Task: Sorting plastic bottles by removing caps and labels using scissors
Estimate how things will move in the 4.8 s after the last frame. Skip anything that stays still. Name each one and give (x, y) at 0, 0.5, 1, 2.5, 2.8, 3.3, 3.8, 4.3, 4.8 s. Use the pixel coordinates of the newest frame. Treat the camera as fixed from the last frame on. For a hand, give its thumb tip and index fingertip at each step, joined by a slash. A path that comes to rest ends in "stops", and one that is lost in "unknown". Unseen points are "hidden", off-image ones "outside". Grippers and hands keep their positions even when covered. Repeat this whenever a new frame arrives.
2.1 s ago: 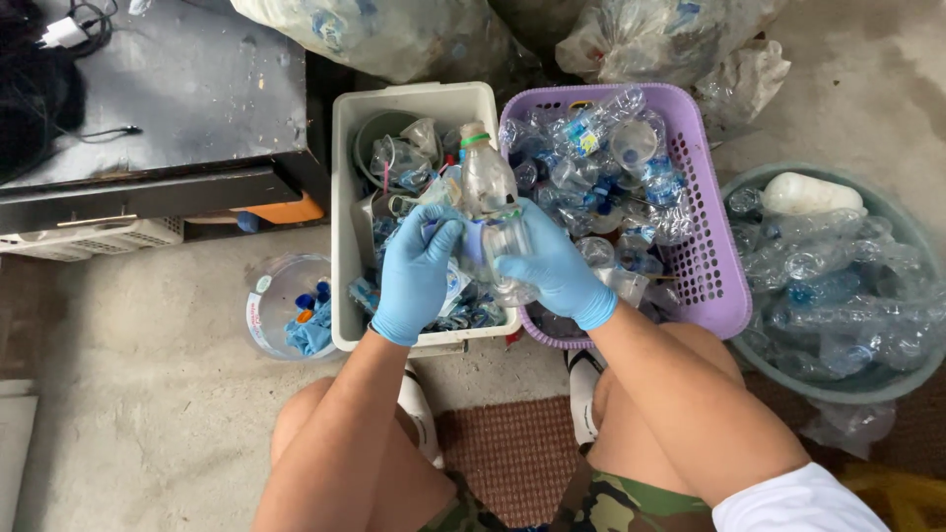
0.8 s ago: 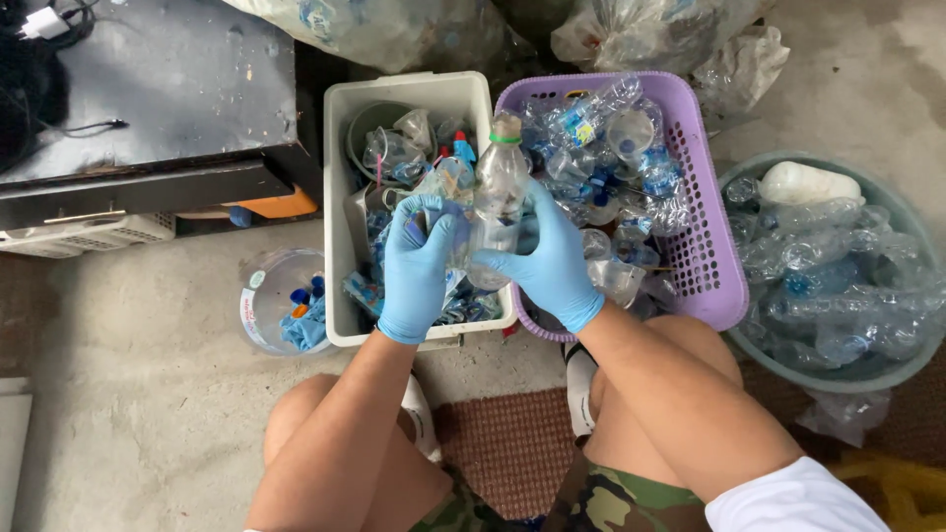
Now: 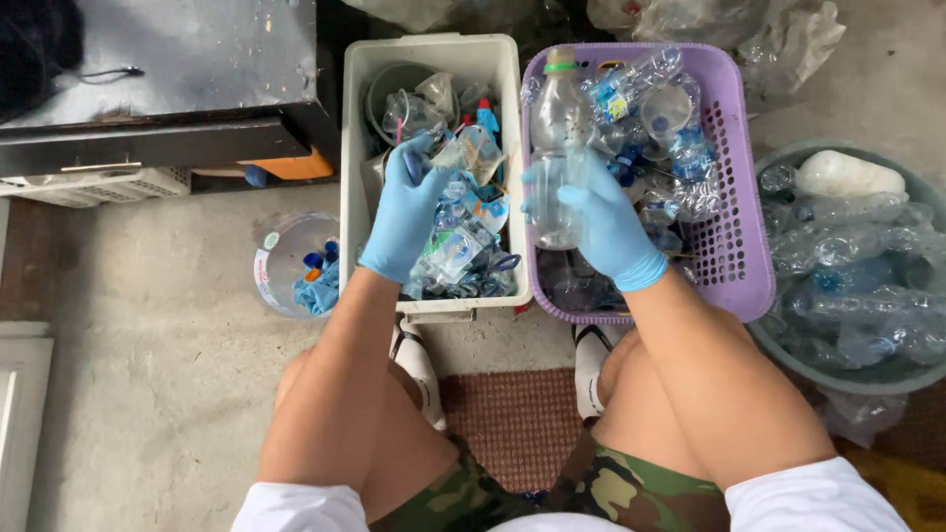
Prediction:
clear bottle with green neck ring: (559, 151) (554, 146) (660, 110) (896, 300) stops
crumpled dirty plastic bottle: hidden hidden hidden (675, 226) (675, 226) (652, 218) (647, 167) (473, 180) (408, 146)
crinkled blue label: hidden hidden hidden hidden hidden hidden (654, 163) (480, 204) hidden
left hand: (446, 172)/(430, 144) (420, 184)/(403, 188) (525, 224)/(531, 187) (561, 257)/(562, 219) (549, 273)/(548, 236) (506, 282)/(506, 244) (480, 271)/(482, 231) (477, 162)/(477, 163) (412, 139)/(414, 150)
right hand: (551, 188)/(544, 145) (532, 169)/(569, 128) (630, 146)/(670, 98) (848, 212)/(859, 196) (679, 214)/(686, 197) (629, 225)/(644, 201) (639, 180)/(654, 153) (509, 232)/(495, 185) (476, 273)/(478, 267)

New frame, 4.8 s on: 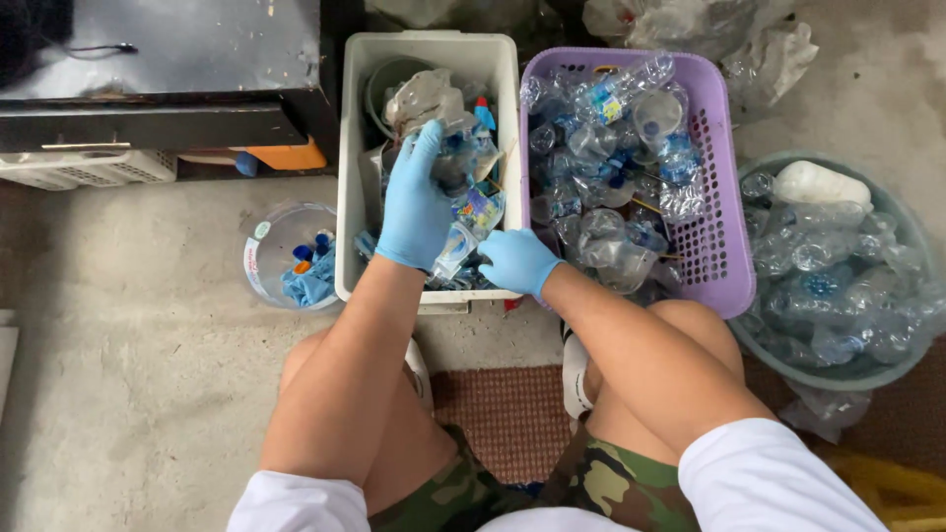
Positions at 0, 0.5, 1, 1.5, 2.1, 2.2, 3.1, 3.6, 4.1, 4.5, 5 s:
crumpled dirty plastic bottle: (436, 121) (433, 119) (422, 115) (408, 101) (409, 104) (408, 104) (419, 113) (384, 112) (359, 100) (387, 104) (417, 107)
crinkled blue label: hidden hidden hidden (397, 131) (397, 142) (396, 145) (408, 149) (383, 143) (359, 127) (383, 129) (410, 135)
blue-handled scissors: (473, 272) (479, 264) (529, 269) (571, 180) (539, 205) (539, 206) (520, 208) (485, 220) (494, 232) (489, 272) (502, 263)
left hand: (439, 115)/(438, 127) (430, 110)/(435, 126) (415, 106)/(435, 120) (420, 109)/(411, 99) (424, 114)/(371, 87) (428, 120)/(363, 89) (436, 128)/(374, 99) (381, 109)/(350, 109) (362, 109)/(353, 96) (396, 114)/(381, 97) (424, 120)/(407, 98)
right hand: (479, 261)/(481, 256) (484, 268)/(490, 255) (546, 285)/(554, 268) (548, 222)/(538, 180) (528, 231)/(506, 237) (534, 230)/(510, 239) (507, 234)/(504, 245) (470, 252)/(468, 240) (502, 247)/(513, 246) (501, 264)/(497, 267) (513, 197)/(508, 185)

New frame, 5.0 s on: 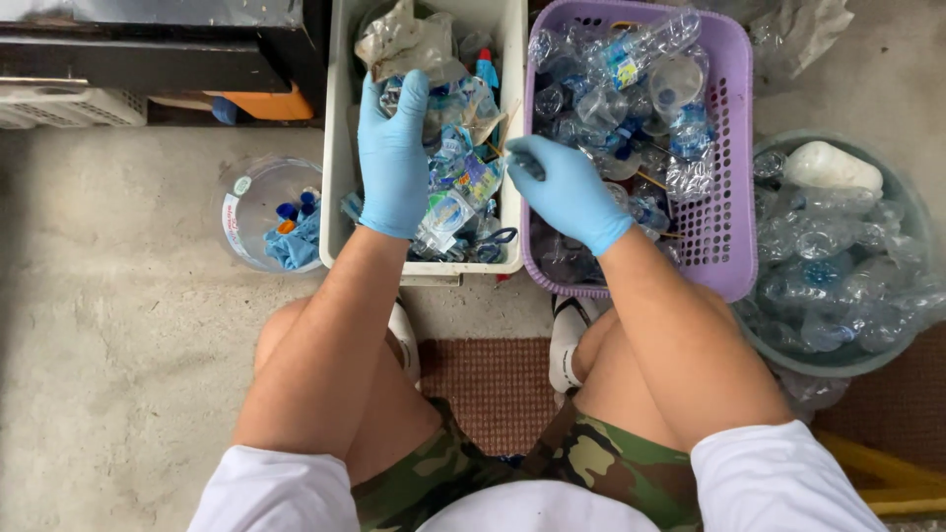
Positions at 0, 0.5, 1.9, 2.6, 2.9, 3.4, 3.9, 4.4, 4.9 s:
crumpled dirty plastic bottle: (408, 62) (519, 126) (576, 143) (567, 150) (580, 137) (568, 151) (566, 151) (566, 155) (550, 161)
crinkled blue label: (399, 95) (508, 161) (558, 164) (551, 170) (570, 171) (565, 194) (564, 194) (563, 199) (529, 181)
left hand: (416, 78)/(398, 50) (504, 127)/(483, 94) (572, 195)/(532, 182) (564, 189)/(529, 190) (568, 186)/(558, 167) (548, 193)/(554, 187) (546, 179)/(550, 178) (547, 196)/(552, 193) (494, 146)/(500, 147)
right hand: (510, 169)/(506, 155) (546, 138)/(542, 70) (596, 70)/(604, 91) (600, 99)/(570, 111) (618, 78)/(575, 86) (602, 94)/(574, 94) (602, 96)/(573, 94) (594, 98)/(567, 96) (600, 100)/(574, 98)

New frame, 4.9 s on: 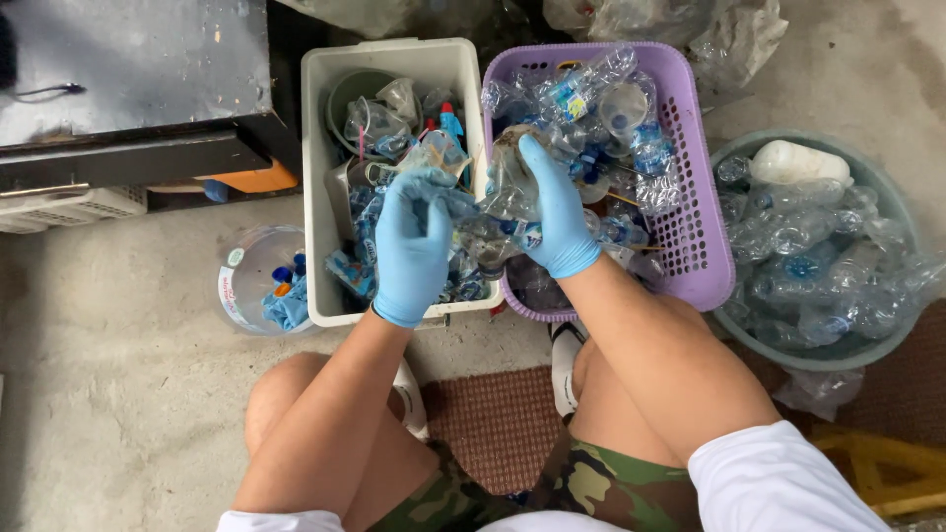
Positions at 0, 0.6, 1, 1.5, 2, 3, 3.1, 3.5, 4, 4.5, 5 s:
crumpled dirty plastic bottle: (504, 199) (477, 195) (485, 151) (512, 151) (522, 152) (896, 266) (893, 270) (881, 250) (875, 240) stops
crinkled blue label: (480, 222) (425, 199) (453, 240) (394, 156) (404, 205) hidden hidden hidden hidden hidden hidden
left hand: (440, 196)/(443, 197) (408, 176)/(407, 188) (415, 178)/(428, 177) (382, 165)/(384, 148) (390, 132)/(380, 120) (571, 246)/(595, 227) (574, 250)/(598, 230) (572, 262)/(587, 243) (550, 294)/(551, 266) (504, 287)/(499, 259) (475, 285)/(469, 261)
right hand: (537, 140)/(519, 140) (502, 143)/(494, 137) (537, 142)/(532, 145) (553, 126)/(565, 135) (556, 120)/(571, 125) (905, 297)/(883, 297) (907, 297)/(881, 301) (889, 279)/(882, 286) (740, 164)/(744, 157) (574, 119)/(587, 127) (559, 93)/(570, 106)

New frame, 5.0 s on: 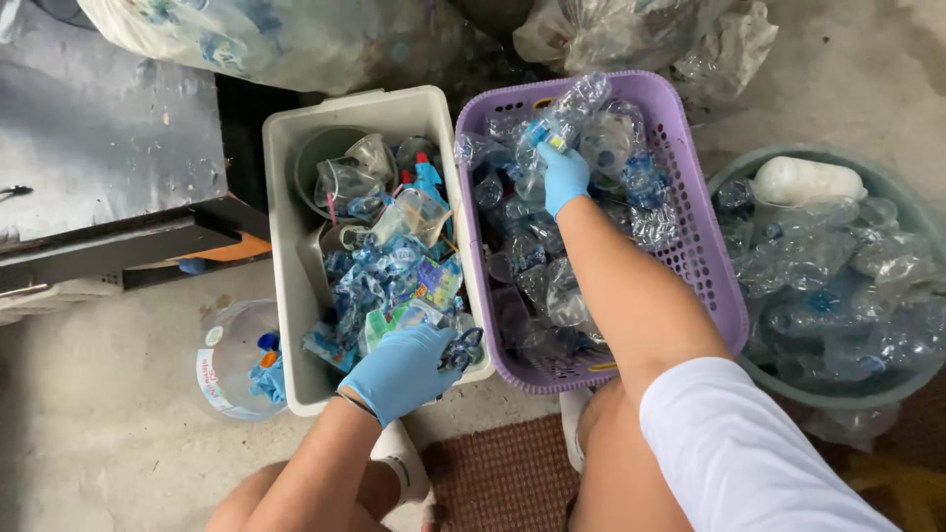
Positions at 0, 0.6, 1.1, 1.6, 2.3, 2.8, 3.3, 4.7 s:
blue-handled scissors: (461, 347) (461, 347) (461, 347) (454, 345) (442, 340) (438, 294) (418, 360) (418, 328)
tall clear water bottle: (563, 121) (357, 224) (272, 283) (319, 285) (256, 277) (231, 268) (237, 257) (188, 259)
blue and yellow label: (550, 137) (402, 260) (328, 309) (367, 306) (303, 294) (289, 282) (294, 286) (257, 284)
left hand: (457, 368)/(450, 338) (379, 246)/(389, 208) (287, 292)/(305, 249) (317, 289)/(356, 256) (250, 285)/(287, 239) (232, 281)/(266, 232) (233, 263)/(267, 219) (204, 281)/(204, 218)
right hand: (533, 140)/(547, 149) (409, 258)/(399, 227) (455, 347)/(447, 330) (446, 358)/(461, 339) (456, 365)/(435, 330) (451, 343)/(431, 296) (446, 387)/(411, 383) (416, 368)/(410, 355)

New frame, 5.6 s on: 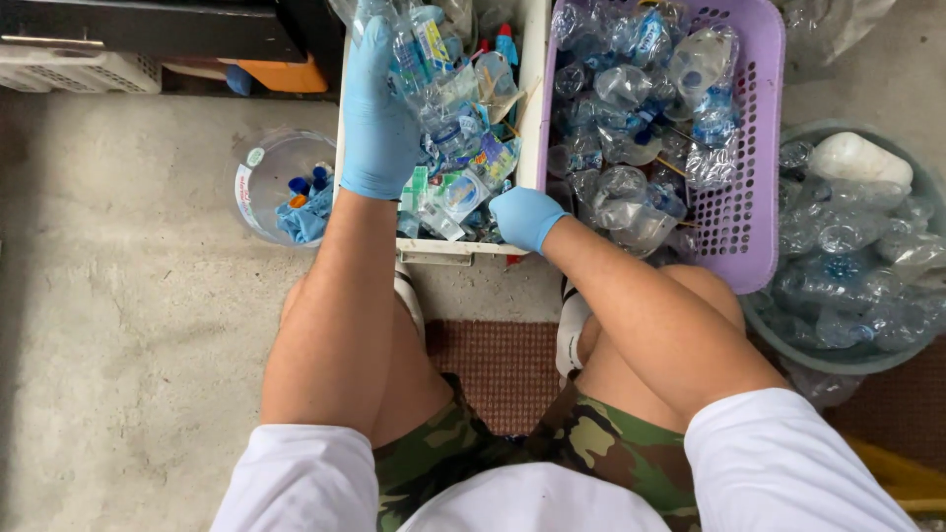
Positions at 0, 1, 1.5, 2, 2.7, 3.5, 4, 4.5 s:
tall clear water bottle: (411, 44) (525, 25) (540, 17) (538, 19) (543, 30) (522, 42) (548, 38) (559, 28)
blue and yellow label: (423, 47) (533, 95) (539, 92) (542, 93) (503, 87) (502, 106) (435, 83) (426, 109)
left hand: (389, 59)/(377, 0) (544, 116)/(489, 57) (500, 80)/(499, 84) (518, 88)/(501, 92) (488, 77)/(484, 92) (522, 98)/(507, 112) (442, 93)/(429, 89) (439, 115)/(427, 105)
right hand: (513, 221)/(505, 225) (505, 129)/(528, 95) (514, 136)/(538, 89) (514, 141)/(538, 97) (551, 110)/(557, 67) (529, 125)/(563, 49) (569, 95)/(587, 45) (584, 88)/(604, 43)

